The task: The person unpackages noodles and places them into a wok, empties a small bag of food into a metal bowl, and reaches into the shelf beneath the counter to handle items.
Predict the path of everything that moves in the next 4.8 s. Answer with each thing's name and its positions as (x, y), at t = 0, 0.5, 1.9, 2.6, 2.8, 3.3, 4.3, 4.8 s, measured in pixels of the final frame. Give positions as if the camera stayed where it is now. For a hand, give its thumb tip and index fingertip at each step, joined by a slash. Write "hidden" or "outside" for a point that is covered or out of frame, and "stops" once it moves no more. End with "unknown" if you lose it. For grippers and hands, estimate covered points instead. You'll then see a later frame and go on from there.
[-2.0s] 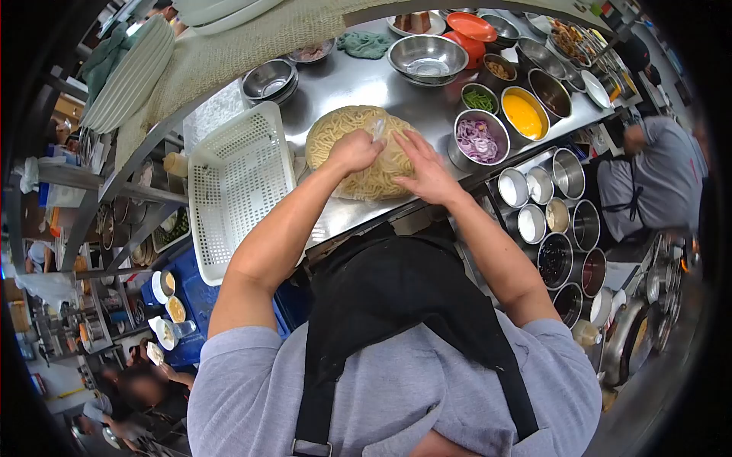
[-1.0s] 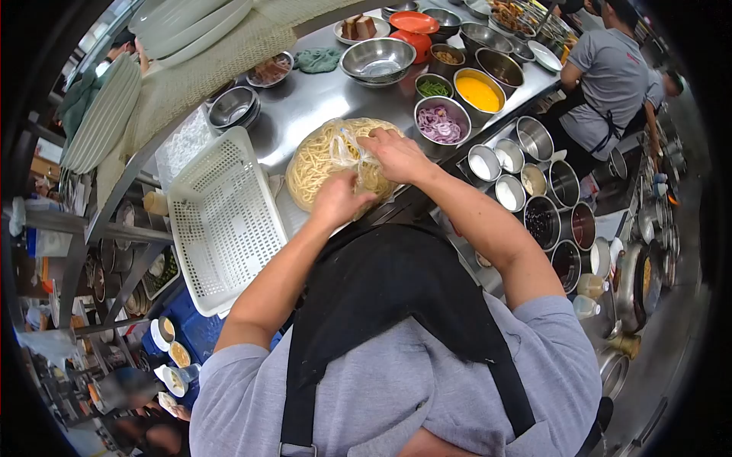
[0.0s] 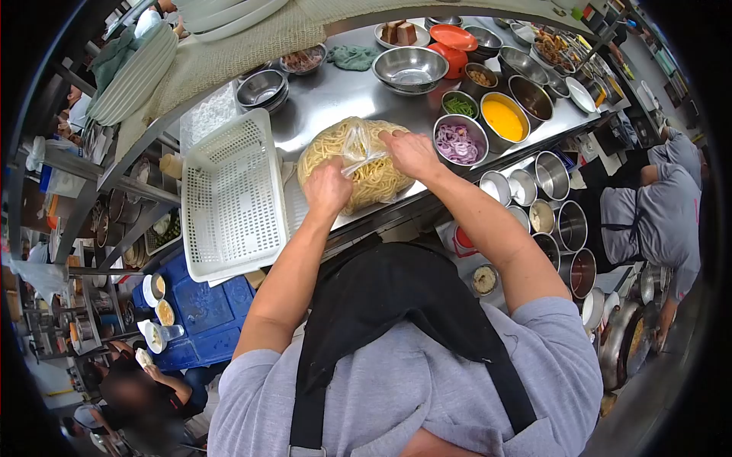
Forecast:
clear plastic bag: (357, 163) (360, 159) (373, 156) (365, 157) (360, 156) (352, 153) (368, 141) (364, 145)
bunch of yellow noodles: (357, 166) (360, 160) (373, 156) (365, 157) (360, 156) (352, 153) (371, 144) (367, 146)
left hand: (344, 175)/(340, 171) (237, 195)/(241, 185) (381, 204)/(386, 199) (371, 212)/(376, 206) (367, 201)/(369, 200) (359, 196)/(360, 193) (339, 119)/(335, 133) (341, 169)/(344, 170)
right hand: (398, 148)/(388, 138) (416, 140)/(408, 130) (397, 214)/(391, 201) (387, 217)/(387, 207) (380, 202)/(383, 204) (368, 187)/(373, 194) (420, 149)/(422, 160) (444, 171)/(442, 153)

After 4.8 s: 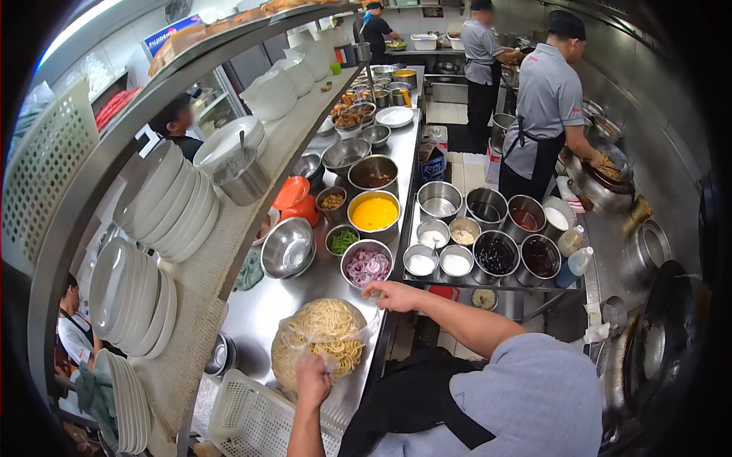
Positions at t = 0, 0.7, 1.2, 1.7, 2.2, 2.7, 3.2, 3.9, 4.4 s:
clear plastic bag: (319, 343) (338, 340) (340, 348) (344, 345) (350, 328) (346, 335) (339, 342) (323, 349) (321, 352)
bunch of yellow noodles: (321, 342) (340, 338) (344, 347) (346, 345) (354, 328) (349, 335) (342, 340) (324, 347) (322, 347)
left hand: (323, 369)/(325, 368) (252, 316)/(264, 328) (256, 356)/(262, 360) (294, 379)/(279, 379) (375, 344)/(356, 329) (393, 347)/(389, 342) (394, 362)/(382, 348) (315, 363)/(310, 358) (329, 359)/(328, 356)
right hand: (378, 303)/(365, 295) (352, 362)/(335, 351) (340, 346)/(325, 336) (392, 321)/(391, 318) (365, 320)/(347, 297) (388, 328)/(386, 333) (382, 334)/(379, 346) (349, 366)/(342, 356) (351, 342)/(353, 336)

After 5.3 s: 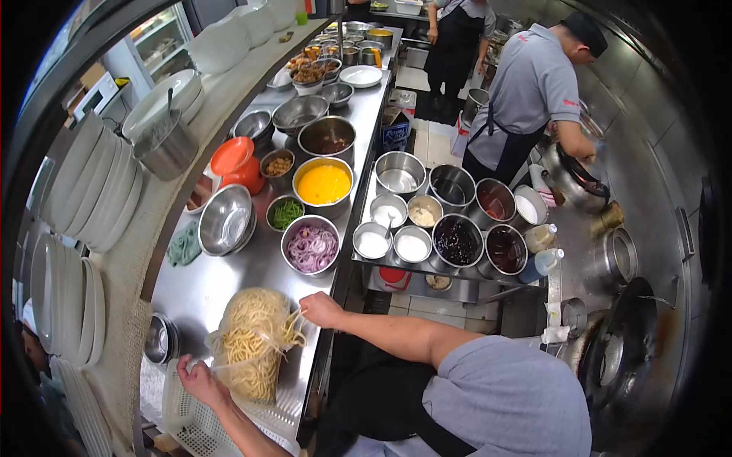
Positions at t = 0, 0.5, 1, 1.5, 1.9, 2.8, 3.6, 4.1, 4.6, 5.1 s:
clear plastic bag: (254, 343) (268, 349) (267, 344) (266, 352) (266, 345) (260, 362) (644, 367) (655, 368) (629, 358) (627, 361)
bunch of yellow noodles: (255, 343) (270, 350) (268, 347) (270, 353) (270, 350) (263, 350) (649, 382) (669, 367) (641, 355) (637, 359)
left hand: (201, 362)/(187, 356) (234, 377)/(225, 374) (242, 380)/(223, 382) (251, 391)/(240, 393) (248, 393)/(250, 380) (200, 368)/(210, 359) (667, 331)/(663, 328) (668, 341)/(670, 338) (643, 332)/(639, 333) (635, 342)/(636, 339)
right hand: (305, 310)/(308, 310) (258, 325)/(256, 320) (229, 310)/(228, 303) (243, 313)/(241, 309) (256, 290)/(258, 294) (306, 303)/(288, 317) (656, 382)/(653, 374) (655, 399)/(658, 385) (634, 380)/(632, 379) (629, 376)/(629, 378)

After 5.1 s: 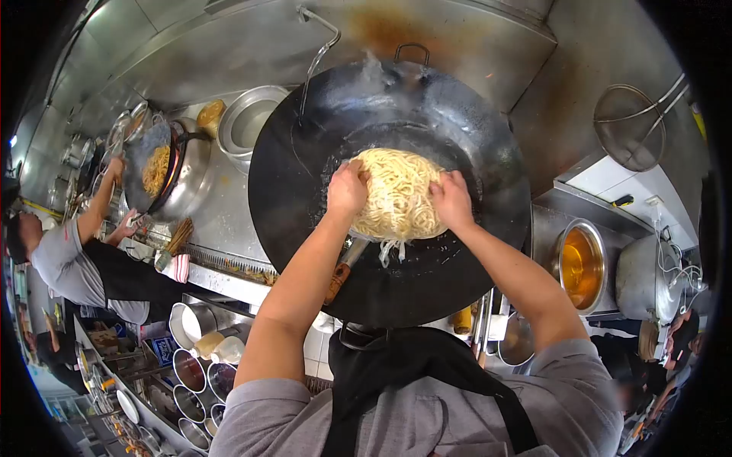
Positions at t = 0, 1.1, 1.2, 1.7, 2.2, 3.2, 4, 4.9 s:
clear plastic bag: (397, 197) (399, 212) (396, 213) (405, 213) (409, 203) (445, 143) (415, 231) outside
bunch of yellow noodles: (397, 194) (400, 204) (402, 208) (408, 203) (411, 195) (403, 217) stops
left hand: (366, 174)/(362, 164) (393, 222)/(397, 210) (360, 173)/(353, 156) (356, 181)/(354, 175) (370, 148)/(369, 144) (436, 135)/(413, 119) (391, 229)/(382, 218) outside
right hand: (432, 186)/(439, 179) (417, 174)/(422, 164) (434, 178)/(434, 167) (456, 221)/(455, 206) (452, 155)/(453, 160) (471, 34)/(459, 27) (469, 267)/(471, 221) outside

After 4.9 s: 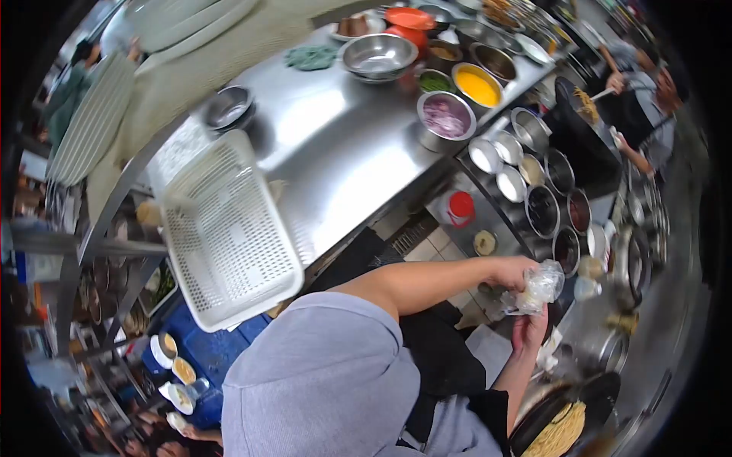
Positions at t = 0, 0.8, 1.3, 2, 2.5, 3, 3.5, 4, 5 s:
clear plastic bag: (535, 288) (451, 159) (496, 275) (502, 273) (462, 255) (434, 233) (458, 277) (547, 304) (613, 343)
small metal bowl: (485, 242) (485, 242) (485, 242) (485, 242) (488, 260) (491, 282) (494, 308) (538, 365) (593, 347)
left hand: (523, 299)/(543, 289) (441, 158)/(453, 141) (504, 264)/(496, 243) (506, 258)/(504, 255) (455, 255)/(457, 257) (428, 239)/(428, 235) (457, 261)/(456, 258) (523, 305)/(539, 308) (596, 335)/(612, 337)
right hand: (532, 302)/(539, 285) (491, 251)/(499, 230) (497, 284)/(489, 284) (511, 282)/(516, 281) (472, 271)/(470, 271) (473, 249)/(472, 251) (487, 319)/(488, 318) (524, 372)/(528, 370) (592, 347)/(596, 345)

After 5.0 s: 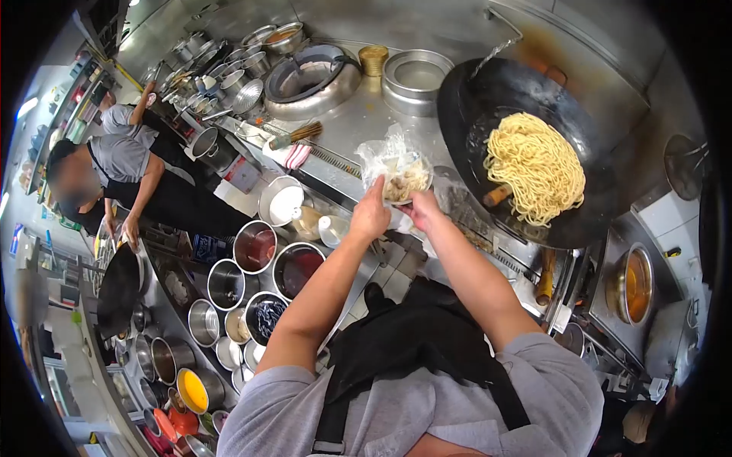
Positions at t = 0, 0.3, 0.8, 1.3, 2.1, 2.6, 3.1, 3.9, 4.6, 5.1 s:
clear plastic bag: (391, 163) (387, 144) (377, 154) (373, 150) (380, 148) (391, 148) (390, 111) (329, 365) (320, 374) (327, 358)
small metal bowl: (406, 183) (400, 150) (376, 130) (373, 130) (416, 154) (424, 212) (434, 239) (407, 316) (361, 306) (350, 300)
left hand: (384, 211)/(381, 174) (382, 169)/(386, 156) (373, 162)/(370, 154) (361, 157)/(359, 152) (372, 152)/(374, 150) (389, 135)/(392, 132) (390, 84)/(380, 79) (322, 355)/(312, 350) (329, 377)/(324, 378) (332, 366)/(328, 368)
right hand: (406, 194)/(402, 182) (402, 165)/(422, 155) (403, 148)/(397, 122) (398, 149)/(389, 124) (426, 184)/(430, 179) (436, 252)/(438, 244) (445, 265)/(438, 259) (423, 318)/(420, 310) (377, 307)/(378, 304) (357, 297)/(358, 294)

